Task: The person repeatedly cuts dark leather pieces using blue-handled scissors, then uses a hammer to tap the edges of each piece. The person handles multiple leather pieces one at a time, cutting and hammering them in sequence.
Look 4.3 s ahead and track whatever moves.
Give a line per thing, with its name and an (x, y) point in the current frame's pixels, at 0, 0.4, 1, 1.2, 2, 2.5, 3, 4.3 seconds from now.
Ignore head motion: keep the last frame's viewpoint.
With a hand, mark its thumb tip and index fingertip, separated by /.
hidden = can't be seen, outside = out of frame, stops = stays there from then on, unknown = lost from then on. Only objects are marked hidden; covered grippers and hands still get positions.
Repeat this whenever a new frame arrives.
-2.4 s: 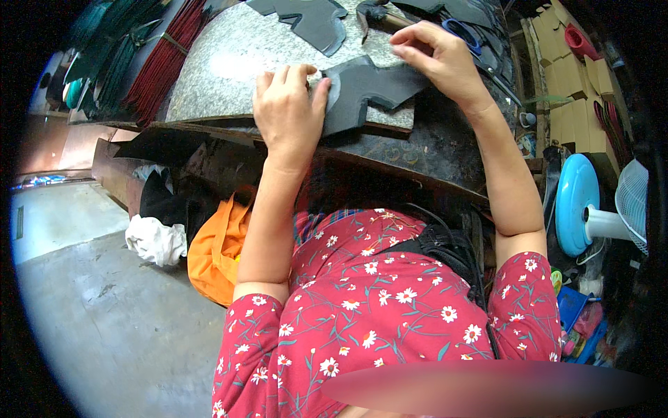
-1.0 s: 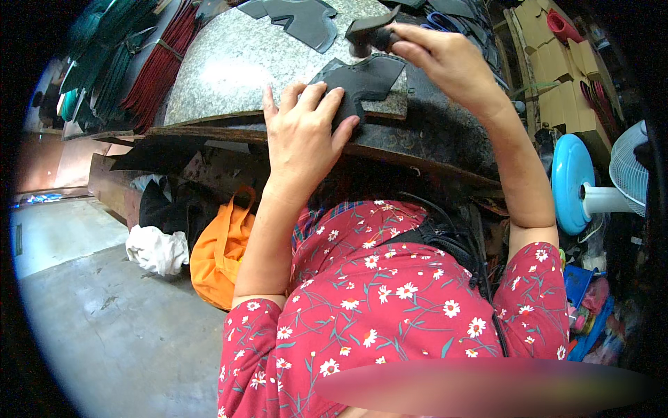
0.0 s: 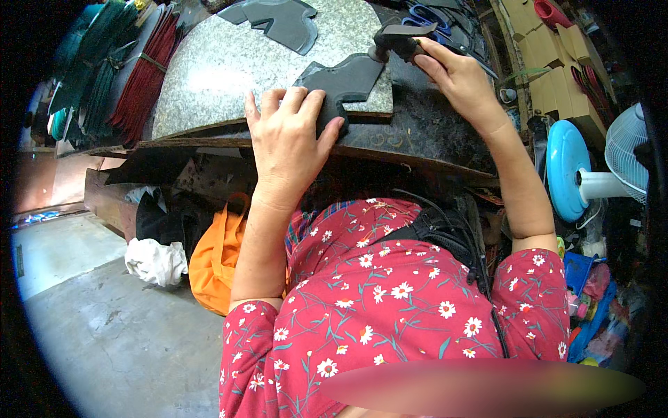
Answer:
wooden-handled hammer: (411, 45) (418, 46) (394, 25) (423, 21) (421, 57) (391, 75) (405, 44) (372, 37)
dark leather piece: (336, 84) (336, 84) (338, 89) (338, 79) (330, 93) (332, 89) (333, 90) (346, 105)
left hand: (335, 121)/(321, 95) (335, 121)/(321, 95) (328, 96)/(328, 75) (334, 91)/(324, 75) (332, 108)/(323, 89) (336, 105)/(325, 84) (336, 106)/(321, 86) (339, 107)/(335, 88)
right hand: (419, 54)/(415, 38) (426, 54)/(423, 36) (413, 40)/(401, 21) (444, 38)/(433, 21) (439, 73)/(431, 53) (407, 85)/(403, 60) (405, 69)/(402, 47) (389, 37)/(382, 18)

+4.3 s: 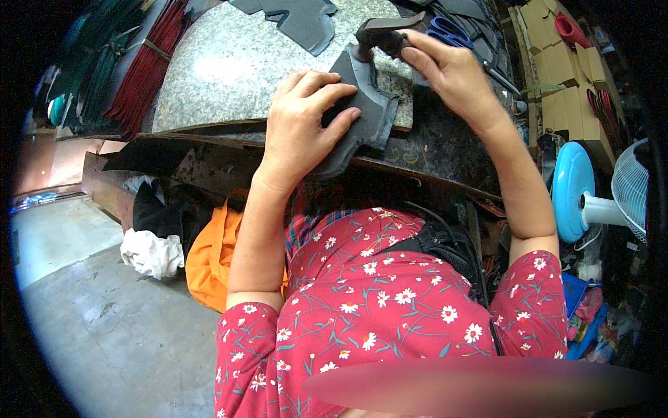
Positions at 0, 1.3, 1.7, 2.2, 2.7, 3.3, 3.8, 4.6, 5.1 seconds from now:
wooden-handled hammer: (395, 42) (450, 14) (395, 63) (402, 47) (428, 41) (439, 74) (423, 57) (359, 55) (344, 55)
dark leather piece: (360, 110) (375, 96) (350, 101) (349, 95) (341, 93) (329, 85) (359, 86) (347, 100) (334, 95)
left hand: (353, 112)/(349, 91) (332, 112)/(331, 84) (330, 97)/(316, 59) (325, 92)/(319, 57) (319, 88)/(315, 56) (303, 79)/(299, 47) (339, 81)/(327, 39) (322, 106)/(280, 53) (329, 109)/(258, 50)
right hand: (412, 44)/(405, 22) (464, 22)/(449, 9) (401, 71)/(399, 52) (418, 59)/(415, 32) (443, 60)/(439, 45) (448, 85)/(449, 57) (438, 75)/(434, 49) (375, 68)/(369, 44) (350, 66)/(342, 44)

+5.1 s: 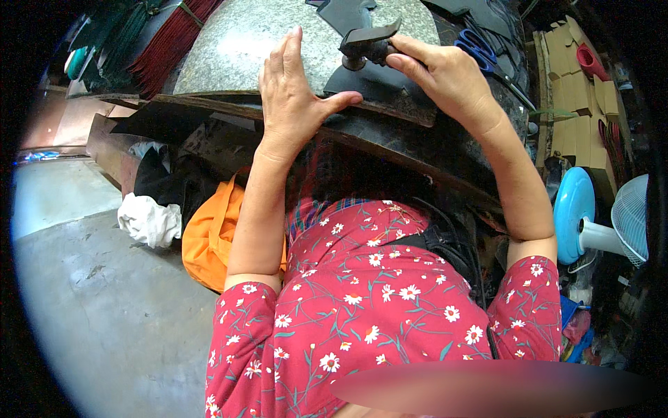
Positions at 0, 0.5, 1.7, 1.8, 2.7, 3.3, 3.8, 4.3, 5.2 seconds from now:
wooden-handled hammer: (380, 49) (363, 63) (443, 28) stops
dark leather piece: (365, 84) (366, 87) (401, 64) (405, 34) outside outside hidden hidden hidden
dark leather piece: (344, 13) (344, 13) (344, 13) (344, 13) outside (352, 63) (400, 138) (402, 120) (413, 114)
left hand: (356, 98)/(299, 30) (286, 65)/(265, 40) (304, 54)/(300, 49) (298, 40)/(293, 36) (371, 50)/(347, 8) (373, 131)/(363, 100) (327, 93)/(340, 80) (336, 91)/(342, 73) (343, 103)/(342, 94)
right hand: (386, 59)/(380, 39) (374, 73)/(366, 46) (439, 36)/(416, 30) (450, 23)/(410, 19) (494, 6)/outside (428, 37)/(422, 18) (398, 99)/(381, 108) (406, 92)/(396, 90) (423, 92)/(413, 74)

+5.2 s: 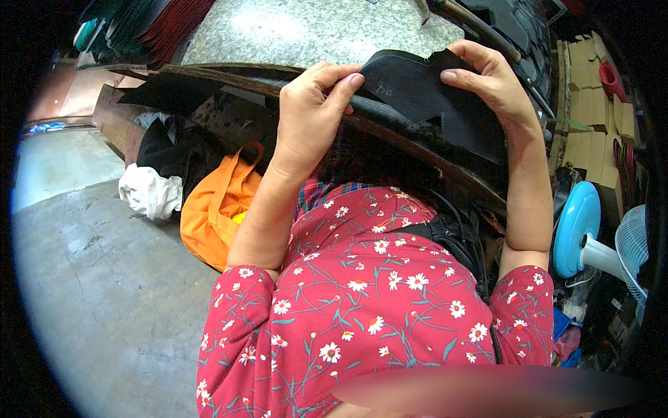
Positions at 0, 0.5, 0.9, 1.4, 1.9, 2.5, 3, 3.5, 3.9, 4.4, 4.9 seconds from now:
blue-handled scissors: (527, 84) (527, 84) (527, 84) (527, 84) (517, 67) (534, 131) (540, 74) (506, 99) (507, 104) (475, 124) (500, 103)
dark leather piece: (433, 99) (436, 101) (436, 97) (452, 95) (373, 78) (398, 95) stops
left hand: (360, 81)/(359, 72) (360, 83)/(359, 77) (364, 74)/(361, 68) (345, 58)/(366, 44) (332, 34)/(334, 16) (402, 63)/(408, 54) (402, 65)/(408, 45) (405, 69)/(410, 56) (405, 66)/(410, 53) (405, 63)/(407, 48) (406, 68)/(407, 54)
right hand: (444, 78)/(435, 60) (440, 84)/(429, 65) (439, 82)/(428, 61) (446, 76)/(432, 58) (522, 76)/(524, 74) (547, 177)/(543, 160) (488, 32)/(468, 20) (444, 66)/(450, 65) (444, 70)/(450, 67) (432, 78)/(436, 75) (438, 71)/(443, 69)

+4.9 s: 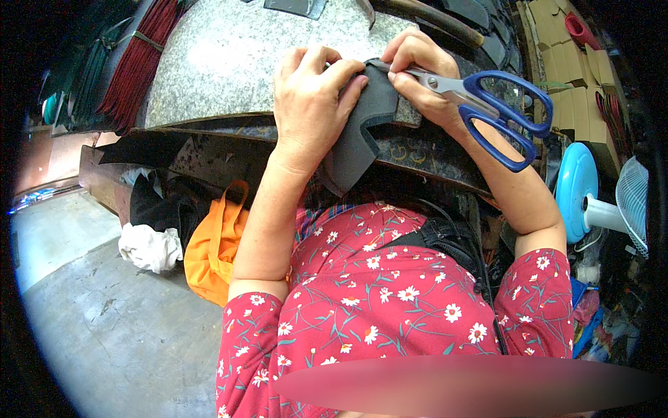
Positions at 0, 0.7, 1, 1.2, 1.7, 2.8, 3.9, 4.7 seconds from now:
blue-handled scissors: (468, 97) (463, 104) (469, 92) (459, 106) (465, 91) (464, 65) stops
dark leather piece: (357, 118) (356, 120) (356, 120) (354, 120) (355, 122) (350, 93) (387, 116) (382, 111)
left hand: (361, 80)/(358, 66) (358, 80)/(354, 72) (356, 79)/(352, 71) (349, 80)/(341, 70) (352, 86)/(349, 78) (330, 58)/(326, 48) (352, 90)/(348, 78) (351, 83)/(344, 74)
right hand: (395, 76)/(399, 72) (389, 81)/(394, 78) (392, 75)/(394, 72) (390, 86)/(392, 78) (390, 79)/(394, 76) (474, 90)/(486, 75) (377, 89)/(363, 80) (379, 80)/(370, 78)

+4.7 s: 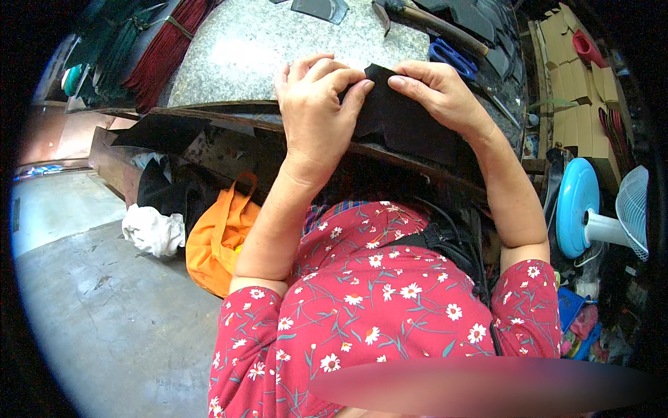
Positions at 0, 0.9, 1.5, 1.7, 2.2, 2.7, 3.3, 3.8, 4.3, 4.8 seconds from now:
wooden-handled hammer: (430, 21) (430, 21) (430, 21) (430, 21) (430, 21) (430, 21) outside (399, 62) (418, 71) (478, 39)
dark leather piece: (390, 113) (386, 116) (388, 126) (387, 107) (365, 95) (356, 104) (341, 108) (345, 105) (345, 102) (347, 71)
left hand: (364, 85)/(358, 76) (369, 78)/(363, 79) (371, 81)/(366, 89) (336, 51)/(351, 57) (364, 77)/(364, 73) (355, 83)/(342, 62) (340, 80)/(329, 66) (338, 73)/(325, 57) (336, 71)/(323, 49) (342, 63)/(331, 30)
right hand: (389, 85)/(382, 83) (385, 88)/(379, 87) (384, 99)/(381, 98) (393, 73)/(387, 83) (393, 73)/(389, 66) (399, 53)/(391, 52) (411, 15)/outside (411, 72)/(407, 48) (431, 90)/(425, 61) (487, 58)/(486, 42)

